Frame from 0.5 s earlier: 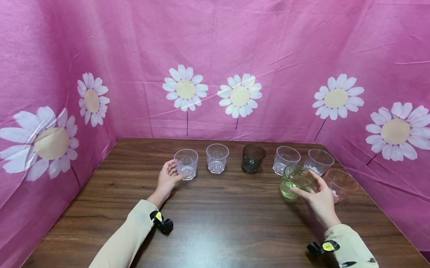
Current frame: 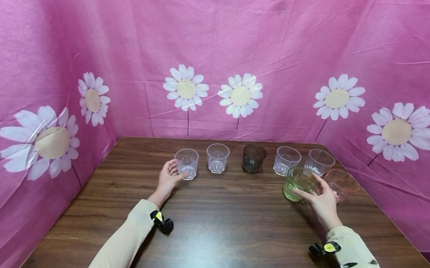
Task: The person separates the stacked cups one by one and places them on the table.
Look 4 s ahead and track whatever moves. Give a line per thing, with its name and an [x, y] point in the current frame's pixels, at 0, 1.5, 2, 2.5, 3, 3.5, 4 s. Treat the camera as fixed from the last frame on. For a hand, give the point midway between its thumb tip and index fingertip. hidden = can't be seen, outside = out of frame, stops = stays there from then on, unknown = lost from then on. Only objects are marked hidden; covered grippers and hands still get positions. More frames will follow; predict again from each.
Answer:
clear plastic cup: [187, 164] [186, 163] [196, 165] [214, 167] [235, 171] [248, 174] [256, 177]
left hand: [186, 169] [185, 168] [195, 170] [213, 173] [233, 176] [247, 177] [255, 181]
right hand: [311, 183] [315, 183] [311, 184] [297, 190] [288, 199] [275, 211] [266, 220]

